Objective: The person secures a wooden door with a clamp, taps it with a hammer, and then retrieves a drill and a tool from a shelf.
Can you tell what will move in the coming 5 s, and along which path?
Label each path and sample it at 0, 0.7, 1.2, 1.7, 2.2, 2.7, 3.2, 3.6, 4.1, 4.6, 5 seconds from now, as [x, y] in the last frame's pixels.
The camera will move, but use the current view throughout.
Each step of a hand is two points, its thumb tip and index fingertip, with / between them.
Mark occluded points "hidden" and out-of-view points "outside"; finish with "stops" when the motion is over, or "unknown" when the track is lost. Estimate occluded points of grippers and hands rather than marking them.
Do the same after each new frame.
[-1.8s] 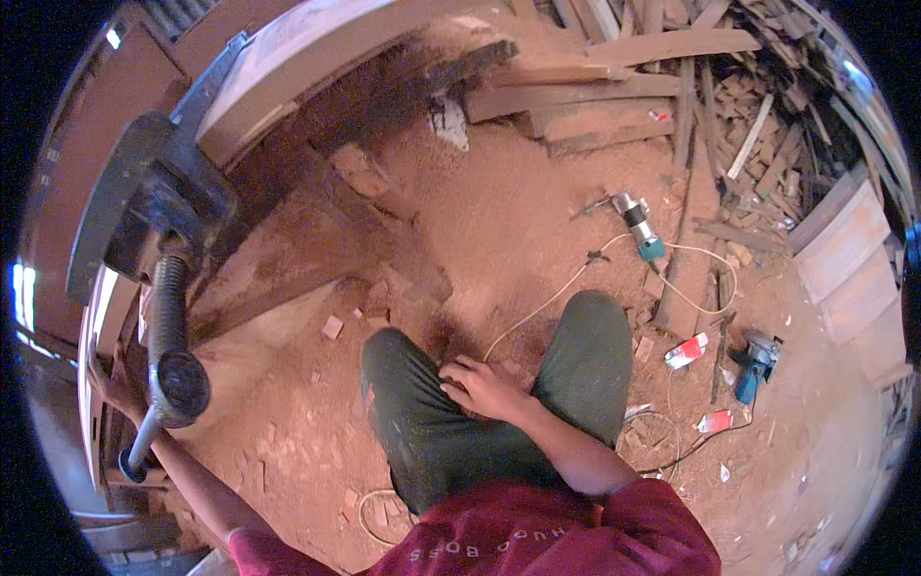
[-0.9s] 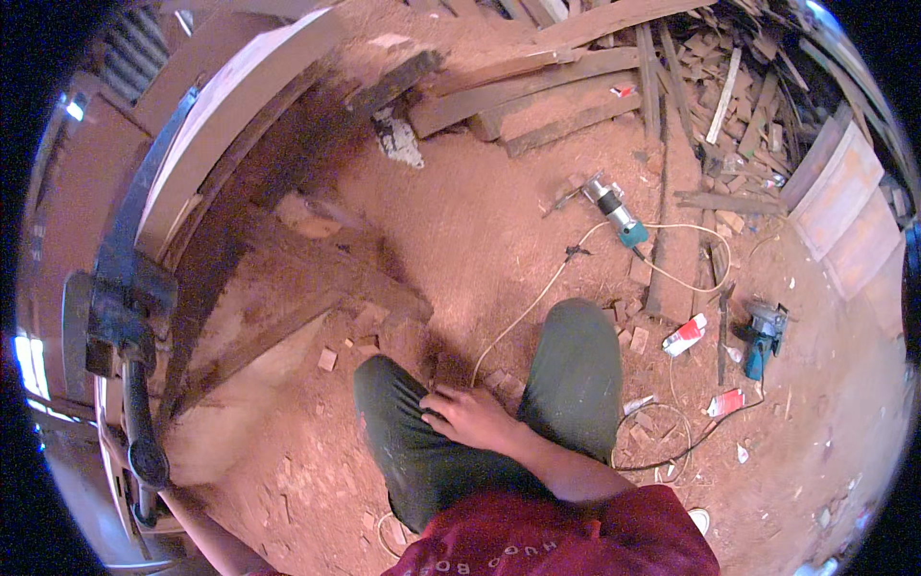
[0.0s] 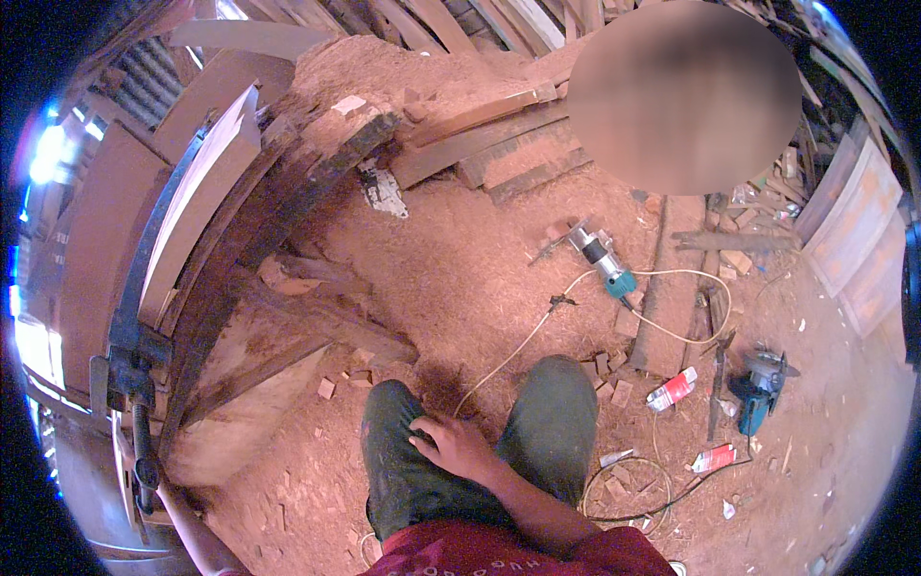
left hand: [148, 427]/[130, 422] [184, 322]/[166, 310] [156, 443]/[140, 429] [146, 462]/[139, 422] [135, 366]/[135, 351] [166, 276]/[168, 258] [166, 289]/[168, 268] [163, 289]/[166, 271] [165, 292]/[167, 271] [166, 289]/[167, 268] [170, 276]/[172, 260]
right hand: [412, 441]/[416, 426] [481, 389]/[489, 372] [481, 476]/[489, 462] outside outside [141, 291]/[155, 269] [152, 306]/[175, 287] [149, 307]/[176, 296] [147, 306]/[172, 293] [152, 305]/[172, 284] [134, 266]/[157, 259]

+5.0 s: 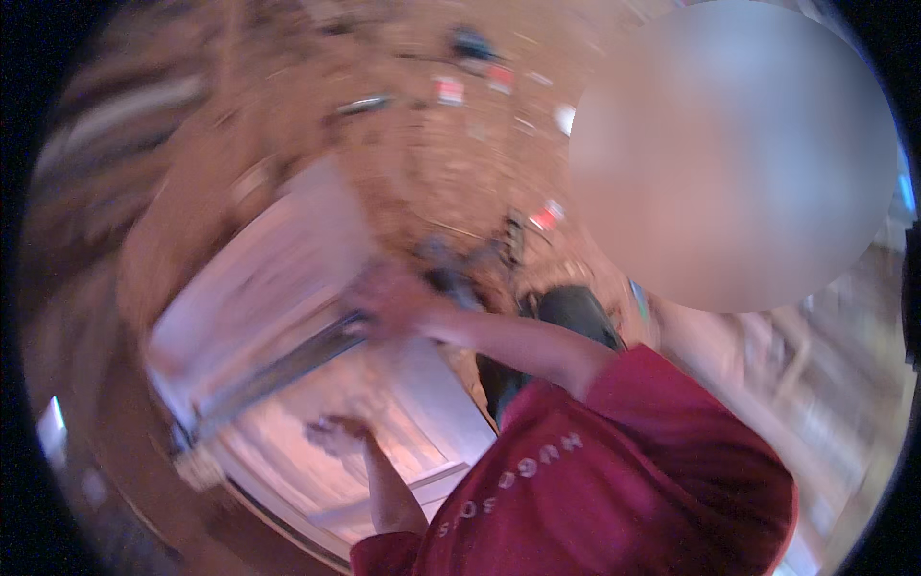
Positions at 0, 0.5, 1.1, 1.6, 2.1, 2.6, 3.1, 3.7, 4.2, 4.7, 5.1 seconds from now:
dark square-headed hammer: hidden [671, 233] [611, 216] [618, 263] [640, 250] [257, 286] [173, 399] [164, 392] [167, 396] [172, 392] [176, 381]
left hand: [323, 418]/[305, 423] [408, 361]/[386, 350] [458, 296]/[433, 288] [395, 419]/[366, 426] [313, 396]/[310, 396] [244, 413]/[239, 420] [237, 411]/[230, 418] stops
right hand: [353, 334]/[350, 303] [600, 280]/[601, 274] [606, 235]/[615, 236] [619, 279]/[611, 285] [628, 274]/[627, 262] [272, 303]/[246, 287] [187, 385]/[179, 370] [184, 384]/[178, 369] [184, 384]/[176, 370] [183, 381]/[176, 366] [189, 380]/[188, 360]

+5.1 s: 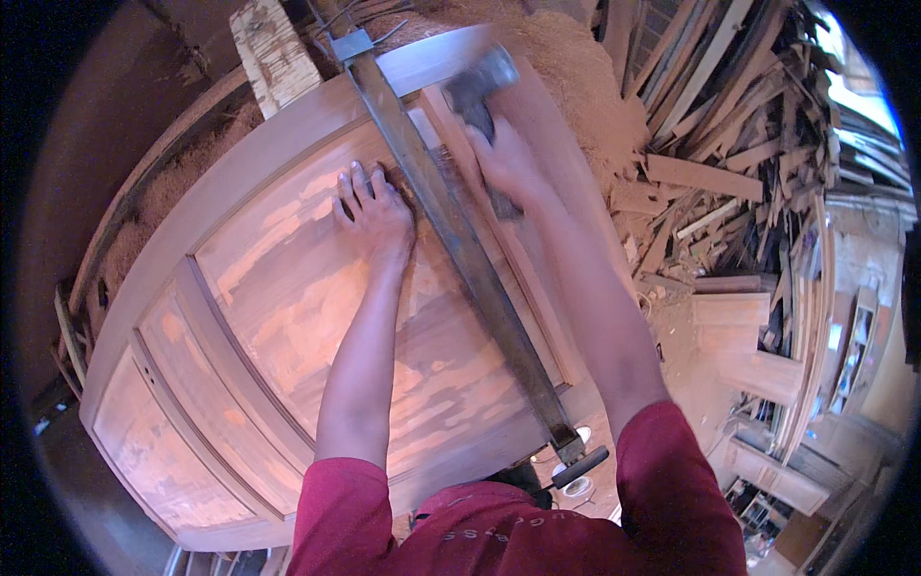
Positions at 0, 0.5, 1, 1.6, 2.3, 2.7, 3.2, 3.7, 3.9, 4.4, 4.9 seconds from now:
dark square-headed hammer: [476, 104] [443, 438] [474, 438] [480, 448] [480, 448] [480, 448] [480, 448] [480, 448] [480, 448] hidden hidden
left hand: [389, 188]/[375, 168] [371, 178]/[362, 162] [361, 160]/[348, 146] [454, 336]/[442, 309] [523, 449]/[539, 418] [516, 446]/[540, 417] [504, 448]/[527, 413] [523, 449]/[548, 422] [525, 442]/[546, 412] [511, 396]/[532, 368] [515, 504]/[513, 492]
right hand: [472, 130]/[489, 129] [444, 469]/[447, 443] [467, 467]/[476, 448] [535, 484]/[514, 490] [570, 506]/[567, 508] [562, 507]/[562, 516] [564, 504]/[562, 516] [595, 489]/[588, 494] [597, 488]/[586, 489] [521, 528]/[515, 522] outside

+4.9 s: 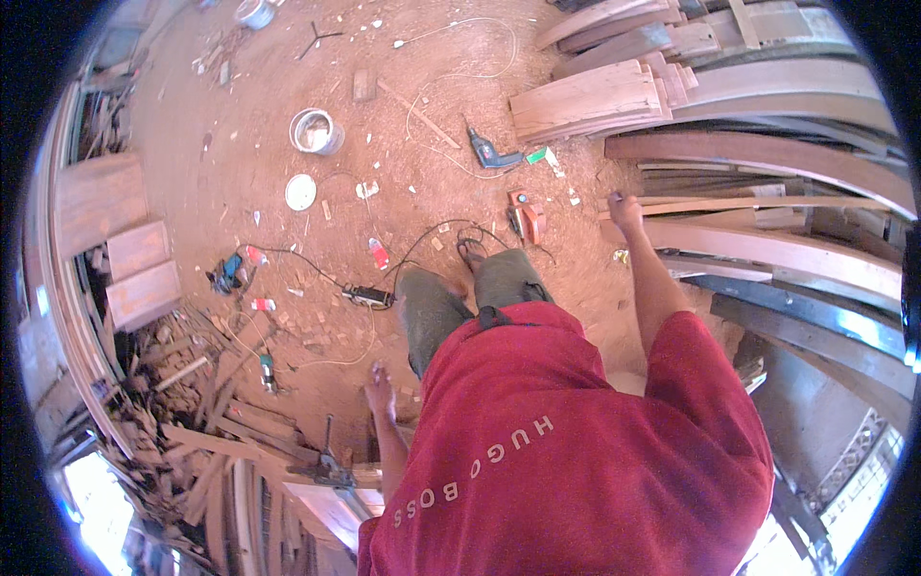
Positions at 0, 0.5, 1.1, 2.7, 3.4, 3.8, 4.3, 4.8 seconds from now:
drill cord with white plug: [399, 45] [399, 45] [415, 110] [345, 170] [312, 243] [351, 253] [360, 254] [372, 254]
cream router cord with plug: [370, 311] [370, 311] [370, 311] [370, 311] [370, 311] [370, 311] [370, 311] [412, 287]
left hand: [381, 367]/[380, 365] [378, 243]/[381, 245] [424, 185]/[419, 185] [494, 309]/[498, 306] [398, 306]/[399, 310] [400, 297]/[392, 306] [403, 306]/[397, 309] [393, 312]/[387, 307]
right hand: [608, 195]/[614, 195] [504, 201]/[509, 197] [399, 118]/[410, 114] [306, 110]/[312, 115] [317, 256]/[317, 256] [356, 279]/[365, 278] [389, 301]/[387, 288] [388, 307]/[380, 280]

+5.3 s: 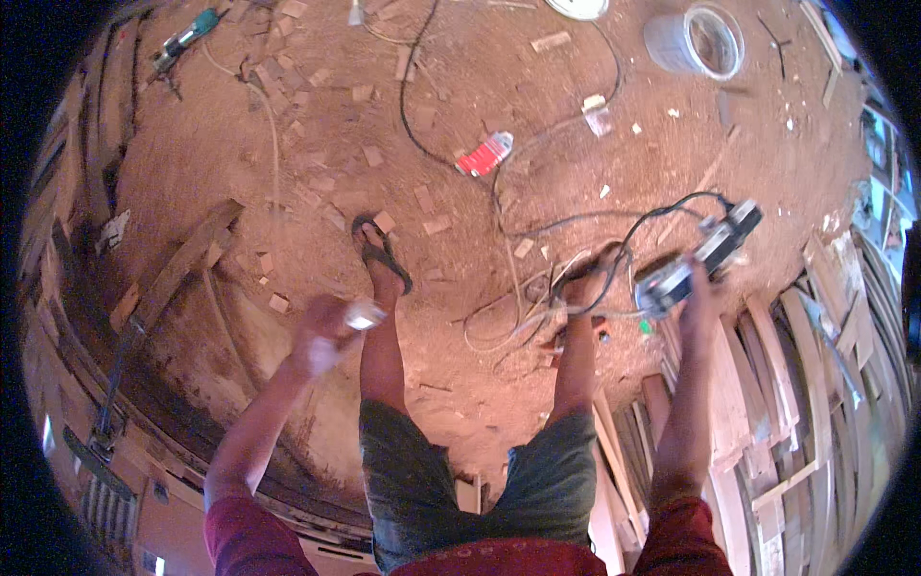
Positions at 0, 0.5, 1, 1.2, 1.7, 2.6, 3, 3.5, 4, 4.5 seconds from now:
black and white power strip: [699, 258] [516, 335] [427, 322] [404, 320] [464, 281] [485, 307] [525, 223] [579, 148] [579, 148] hidden
blue-grey electric drill: [651, 284] [651, 284] [651, 284] [651, 284] [651, 284] [651, 284] [651, 284] [626, 272] [661, 305] [759, 288]
drill cord with white plug: [712, 228] [695, 193] [668, 150] [791, 171] [504, 310] [502, 308] [519, 218] hidden hidden hidden
cream router cord with plug: [363, 315] [322, 179] [322, 179] [322, 179] [322, 179] [322, 179] [322, 179] hidden hidden hidden
long metal drill bit: hidden hidden hidden hidden hidden hidden [719, 255] [686, 250] hidden hidden
left hand: [366, 323]/[357, 295] [528, 303]/[539, 257] [419, 334]/[415, 334] [380, 313]/[405, 323] [442, 282]/[465, 289] [471, 312]/[474, 307] [469, 222]/[460, 212] [488, 344]/[460, 338] [710, 291]/[668, 290] [842, 192]/[821, 187]
right hand: [683, 269]/[686, 265] [529, 364]/[543, 300] [695, 248]/[678, 224] [773, 276]/[762, 231] [527, 332]/[532, 302] [503, 327]/[519, 316] [633, 293]/[654, 284] [617, 308]/[636, 288] [655, 324]/[661, 317] [763, 309]/[754, 304]

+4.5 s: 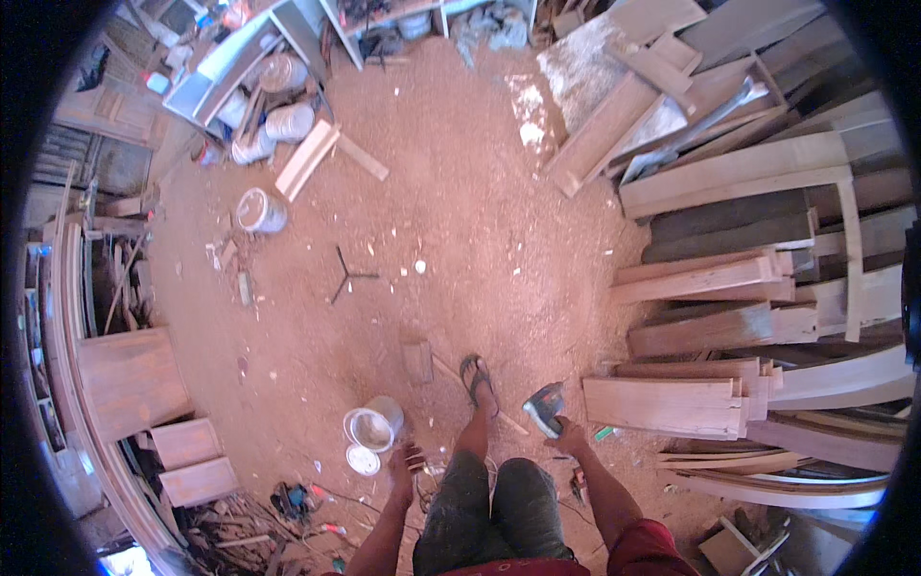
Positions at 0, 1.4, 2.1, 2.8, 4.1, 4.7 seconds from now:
blue-grey electric drill: [545, 408] [340, 171] [290, 30] outside [466, 83] [470, 88]
long metal drill bit: hidden [193, 133] outside outside [357, 26] hidden
left hand: [407, 451]/[417, 447] [230, 100]/[234, 120] outside outside [375, 29]/[370, 29] [376, 16]/[372, 8]
right hand: [541, 446]/[558, 417] [434, 158]/[401, 146] [344, 23]/[334, 20] outside [460, 81]/[479, 78] [460, 87]/[481, 85]

